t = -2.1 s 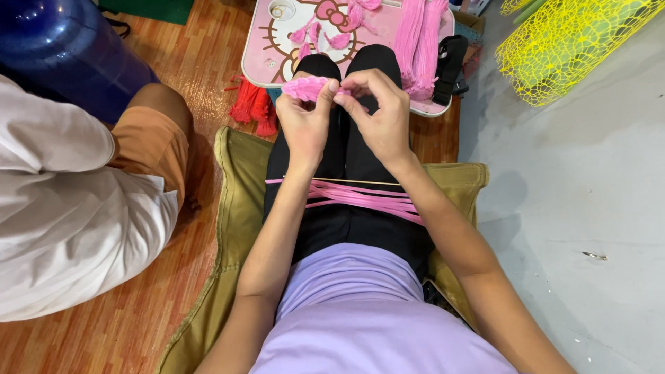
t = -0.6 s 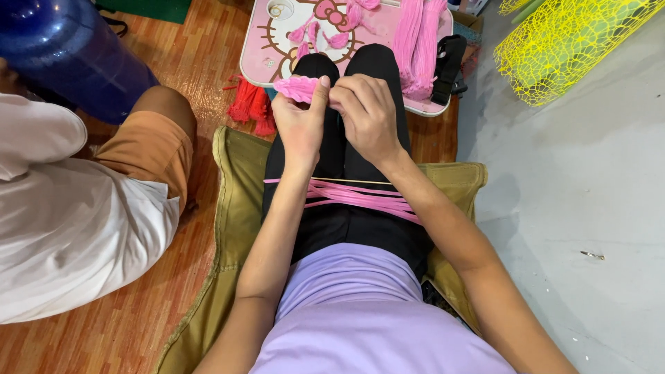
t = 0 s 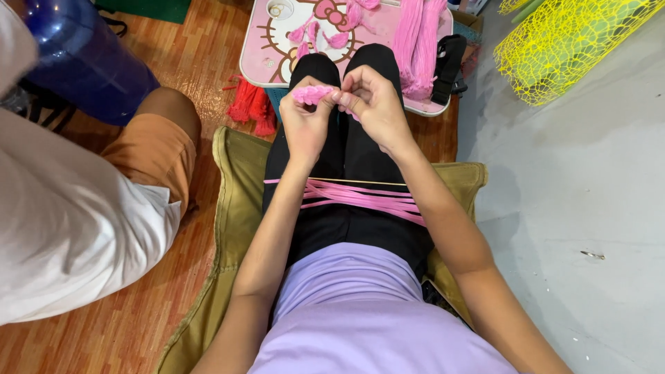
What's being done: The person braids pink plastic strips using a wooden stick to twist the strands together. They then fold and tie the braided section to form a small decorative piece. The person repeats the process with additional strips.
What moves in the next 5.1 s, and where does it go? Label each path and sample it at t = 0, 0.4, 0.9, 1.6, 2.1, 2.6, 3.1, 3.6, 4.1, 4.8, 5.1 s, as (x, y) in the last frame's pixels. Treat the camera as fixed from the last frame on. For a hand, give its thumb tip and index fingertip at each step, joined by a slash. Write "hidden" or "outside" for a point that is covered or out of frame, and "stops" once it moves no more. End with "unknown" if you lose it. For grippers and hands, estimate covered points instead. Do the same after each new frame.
pink pipe-cleaner petal: (316, 95) (328, 107) (323, 104) (320, 98) (329, 105) (330, 102) (323, 103) (333, 110) (329, 113) (329, 105) (333, 114)
left hand: (339, 88)/(335, 95) (353, 105)/(344, 106) (346, 108)/(339, 113) (346, 90)/(352, 96) (362, 106)/(369, 87) (347, 92)/(366, 91) (337, 89)/(364, 90) (340, 95)/(356, 102) (330, 88)/(349, 103) (347, 101)/(355, 84) (352, 98)/(369, 102)
right hand: (335, 93)/(344, 93) (336, 115)/(338, 113) (335, 121)/(338, 123) (328, 116)/(330, 124) (337, 119)/(341, 127) (337, 118)/(341, 129) (328, 126)/(334, 136) (333, 125)/(337, 134) (329, 130)/(334, 139) (341, 125)/(343, 129) (343, 121)/(346, 125)

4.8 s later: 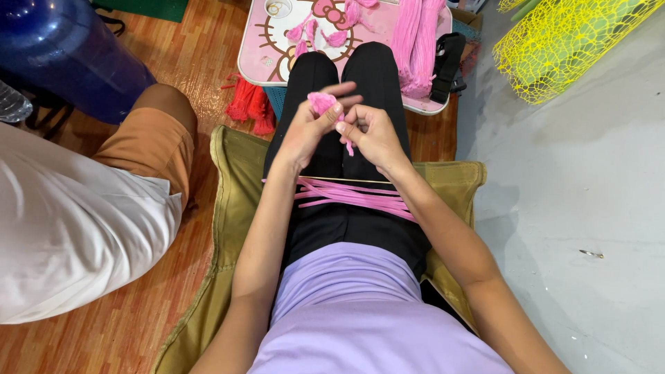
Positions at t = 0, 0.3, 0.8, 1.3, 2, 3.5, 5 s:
pink pipe-cleaner petal: (326, 105) (330, 114) (329, 106) (335, 110) (337, 102) (330, 106) (338, 116)
left hand: (343, 101)/(352, 84) (348, 98)/(366, 102) (350, 102)/(375, 88) (357, 105)/(375, 95) (354, 96)/(361, 90) (334, 99)/(324, 106) (337, 115)/(341, 117)

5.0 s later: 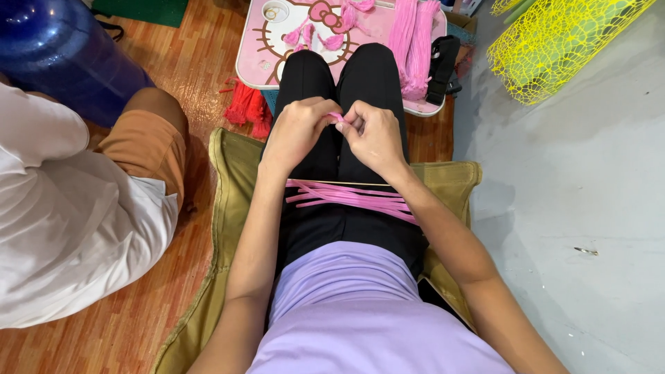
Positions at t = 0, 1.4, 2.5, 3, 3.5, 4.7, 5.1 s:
pink pipe-cleaner petal: (335, 117) (336, 91) (367, 103) (355, 100) (333, 106) (325, 27) (330, 48)
left hand: (334, 116)/(338, 118) (332, 96)/(332, 83) (355, 108)/(364, 104) (357, 106)/(360, 93) (349, 101)/(360, 96) (302, 94)/(308, 86) (281, 93)/(285, 81)
right hand: (343, 124)/(344, 126) (353, 103)/(360, 105) (393, 91)/(390, 100) (381, 94)/(378, 104) (341, 129)/(345, 132) (340, 30)/(341, 37) (403, 104)/(404, 113)

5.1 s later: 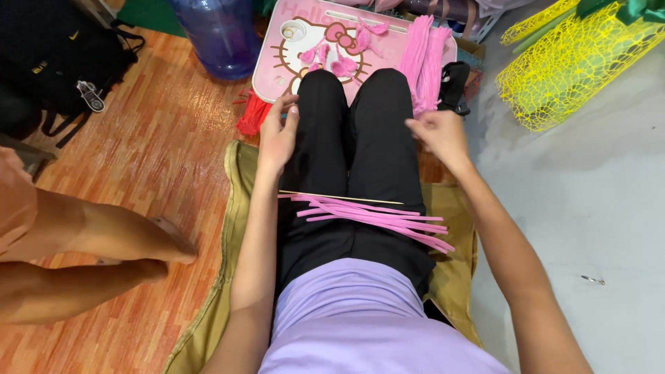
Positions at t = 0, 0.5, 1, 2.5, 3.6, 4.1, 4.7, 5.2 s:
bunch of pink pipe-cleaner strips: (362, 212) (362, 212) (362, 212) (353, 212) (352, 194) (372, 166) (354, 184) (386, 135)
thin wooden stick: (341, 197) (341, 197) (341, 197) (362, 188) (323, 199) stops
left hand: (293, 109)/(297, 97) (349, 163)/(352, 155) (352, 197)/(357, 189) (359, 184)/(363, 182) (393, 232)/(389, 229) (390, 236)/(382, 208) (394, 237)/(384, 231) (390, 193)/(373, 186)
right hand: (412, 122)/(413, 131) (417, 177)/(409, 164) (365, 210)/(363, 207) (358, 211)/(355, 207) (353, 206)/(358, 206) (363, 165)/(366, 171) (346, 192)/(345, 199) (377, 140)/(373, 147)

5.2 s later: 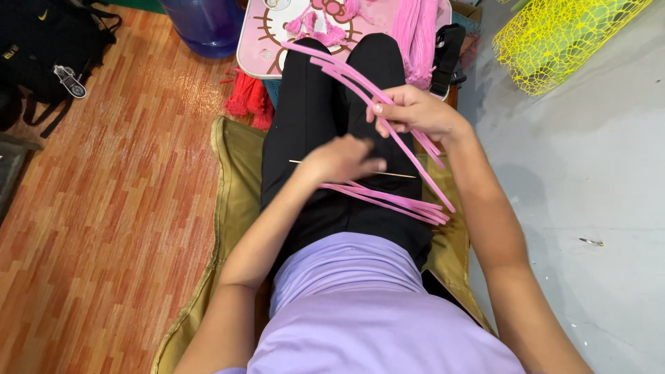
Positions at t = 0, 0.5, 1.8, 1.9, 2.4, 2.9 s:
bunch of pink pipe-cleaner strips: (376, 102) (350, 110) (331, 119) (329, 121) (316, 128) (314, 134)
left hand: (384, 166)/(367, 160) (316, 91)/(329, 90) (309, 64)/(340, 64) (301, 60)/(334, 58) (282, 58)/(314, 58) (278, 57)/(308, 65)
right hand: (369, 110)/(365, 117) (355, 121)/(352, 130) (332, 136)/(318, 152) (330, 142)/(312, 162) (323, 153)/(311, 180) (318, 159)/(313, 187)

